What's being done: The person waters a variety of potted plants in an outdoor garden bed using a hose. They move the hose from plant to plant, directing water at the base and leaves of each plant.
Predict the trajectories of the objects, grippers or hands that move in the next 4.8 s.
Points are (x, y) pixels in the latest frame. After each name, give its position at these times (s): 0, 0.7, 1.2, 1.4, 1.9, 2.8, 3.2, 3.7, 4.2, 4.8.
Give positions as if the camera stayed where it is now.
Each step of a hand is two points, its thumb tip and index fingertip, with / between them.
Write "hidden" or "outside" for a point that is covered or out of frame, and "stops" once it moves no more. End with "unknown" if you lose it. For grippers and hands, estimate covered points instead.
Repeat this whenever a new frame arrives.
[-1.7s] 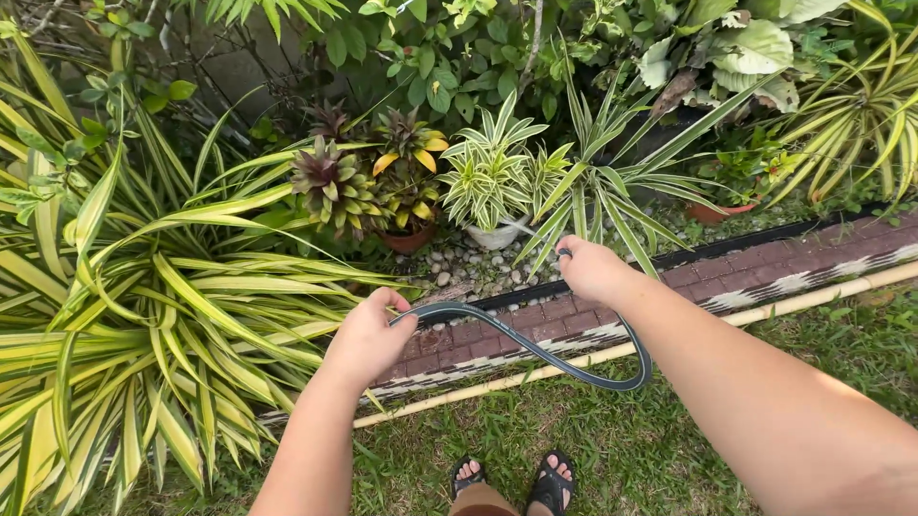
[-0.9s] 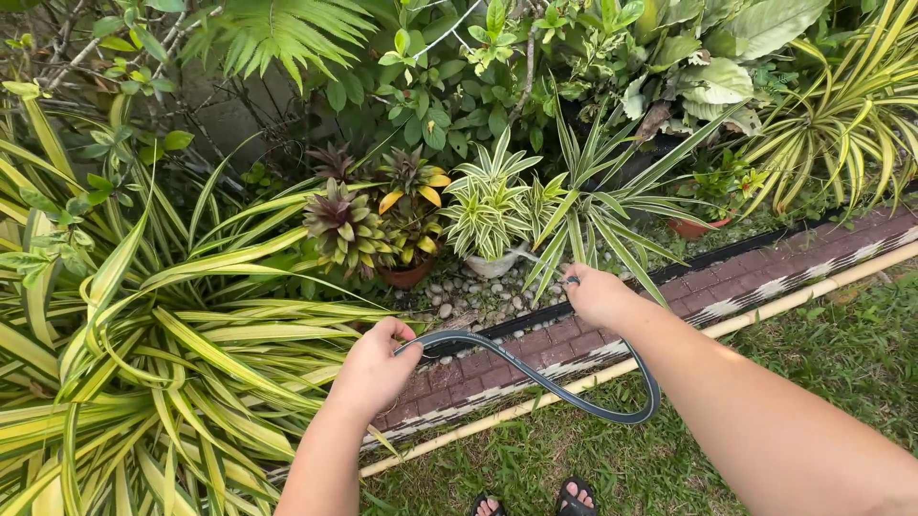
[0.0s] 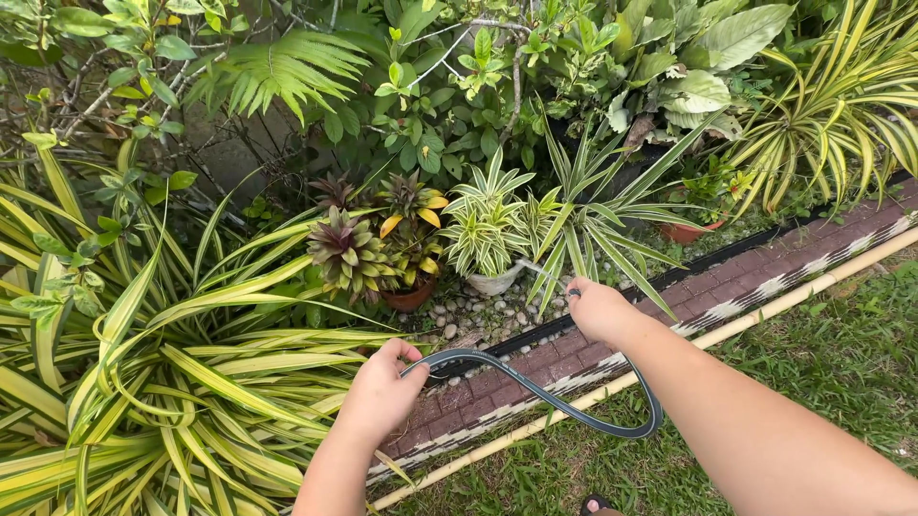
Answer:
dark blue-gray garden hose: (556, 403) (555, 397) (553, 399) (553, 399) (549, 401) (545, 406) (544, 404) (541, 403) (539, 404) (569, 387)
left hand: (424, 368)/(419, 368) (421, 363)/(417, 364) (418, 365)/(413, 365) (417, 364)/(412, 365) (412, 368)/(408, 369) (404, 372)/(401, 371) (405, 374)/(403, 373) (403, 372)/(401, 372) (397, 369)/(394, 369) (441, 354)/(442, 350)
right hand: (579, 298)/(568, 295) (576, 295)/(564, 290) (576, 296)/(562, 292) (574, 295)/(561, 293) (572, 296)/(559, 292) (569, 298)/(557, 295) (573, 296)/(561, 296) (573, 293)/(563, 289) (575, 293)/(562, 286) (601, 278)/(587, 273)

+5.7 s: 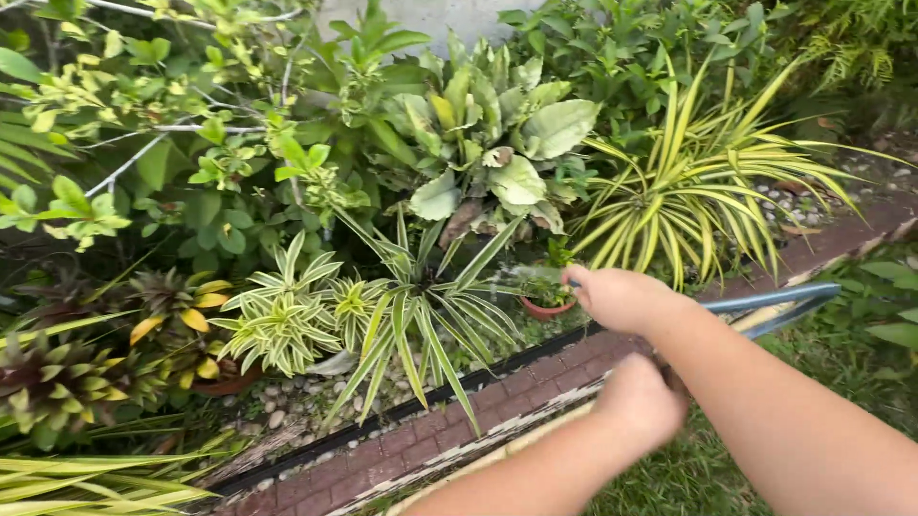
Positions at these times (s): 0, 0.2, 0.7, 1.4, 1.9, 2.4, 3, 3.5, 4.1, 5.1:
dark blue-gray garden hose: (775, 298) (573, 264) (484, 429) (446, 450) (430, 439) (426, 437) (435, 441) (441, 443) (441, 447) (442, 451)
left hand: (667, 373)/(670, 383) (577, 326)/(571, 332) (360, 383)/(356, 385) (315, 420)/(313, 424) (301, 414)/(301, 417) (289, 411)/(287, 414) (288, 406)/(287, 410) (292, 408)/(292, 411) (292, 411)/(290, 413) (291, 424)/(289, 427)
right hand: (582, 290)/(565, 283) (575, 281)/(564, 266) (507, 316)/(504, 313) (478, 332)/(474, 331) (482, 325)/(478, 323) (474, 322)/(467, 323) (479, 324)/(470, 325) (481, 325)/(473, 325) (480, 327)/(474, 329) (483, 334)/(478, 336)

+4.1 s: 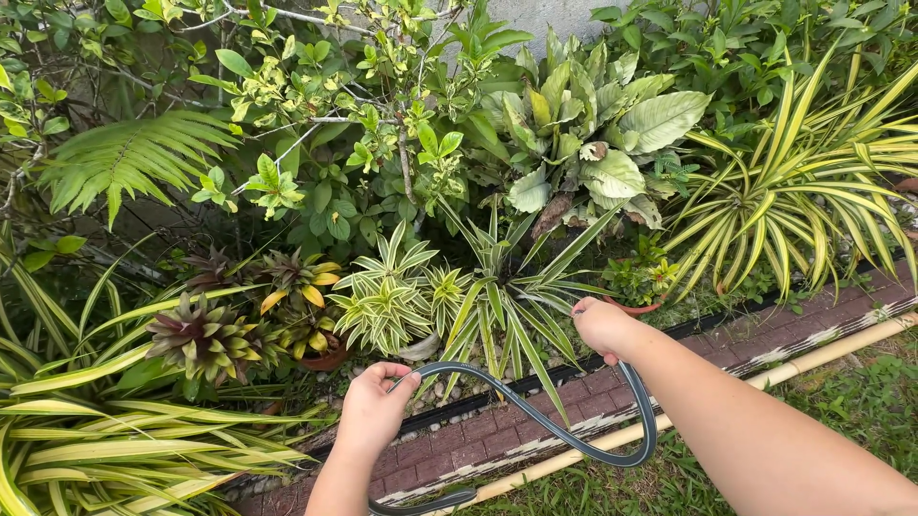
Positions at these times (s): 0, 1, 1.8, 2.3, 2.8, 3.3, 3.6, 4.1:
dark blue-gray garden hose: (549, 426) (547, 431) (543, 428) (547, 422) (535, 413) (489, 363) (465, 361) (459, 357)
left hand: (416, 376)/(413, 379) (415, 388)/(412, 391) (411, 389)/(408, 392) (416, 378)/(414, 382) (399, 376)/(395, 378) (344, 383)/(343, 385) (322, 389)/(322, 390) (320, 382)/(321, 384)
right hand: (582, 316)/(573, 318) (581, 324)/(574, 326) (581, 322)/(570, 324) (585, 318)/(575, 319) (561, 308)/(552, 312) (488, 255)/(484, 256) (465, 248)/(461, 252) (466, 245)/(461, 250)

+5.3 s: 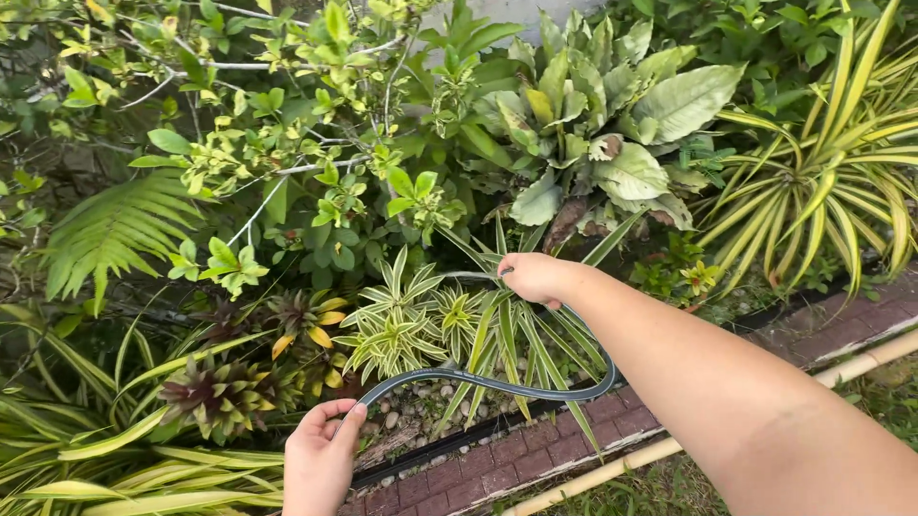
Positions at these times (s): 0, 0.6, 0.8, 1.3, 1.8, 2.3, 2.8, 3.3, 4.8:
dark blue-gray garden hose: (516, 388) (529, 384) (533, 384) (534, 386) (527, 394) (522, 397) (518, 400) (521, 401) (588, 385)
left hand: (361, 410)/(360, 408) (384, 407)/(381, 408) (385, 403)/(382, 404) (390, 396)/(388, 396) (386, 411)/(383, 410) (377, 416)/(376, 416) (373, 418)/(372, 419) (374, 418)/(369, 418) (446, 358)/(446, 354)
right hand: (514, 274)/(500, 277) (524, 277)/(509, 280) (525, 276)/(512, 280) (532, 282)/(520, 288) (526, 288)/(517, 291) (518, 288)/(510, 291) (515, 290)/(508, 290) (512, 293)/(504, 294) (637, 256)/(629, 250)

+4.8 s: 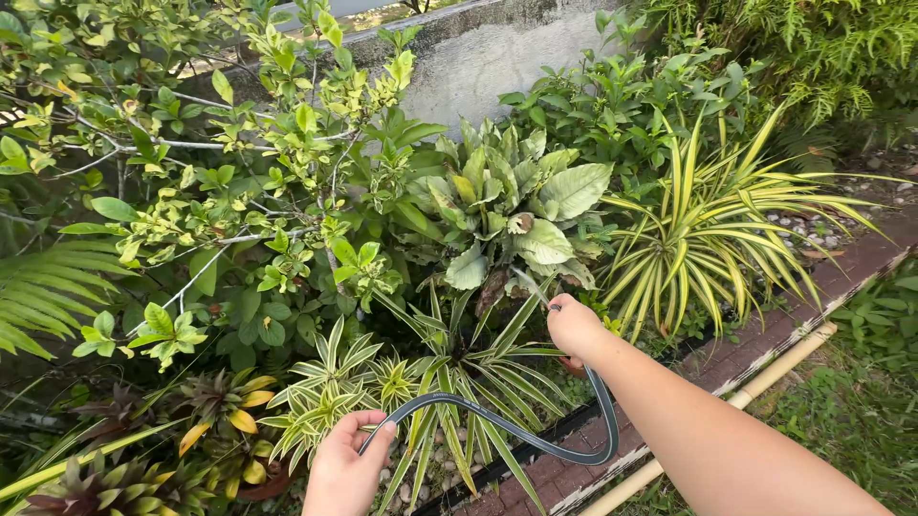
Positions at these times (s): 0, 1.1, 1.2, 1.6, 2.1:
dark blue-gray garden hose: (528, 437) (546, 451) (547, 451) (546, 454) (544, 464)
right hand: (557, 312)/(549, 308) (567, 326)/(558, 322) (567, 326)/(558, 323) (566, 333)/(556, 326) (563, 337)/(552, 332)

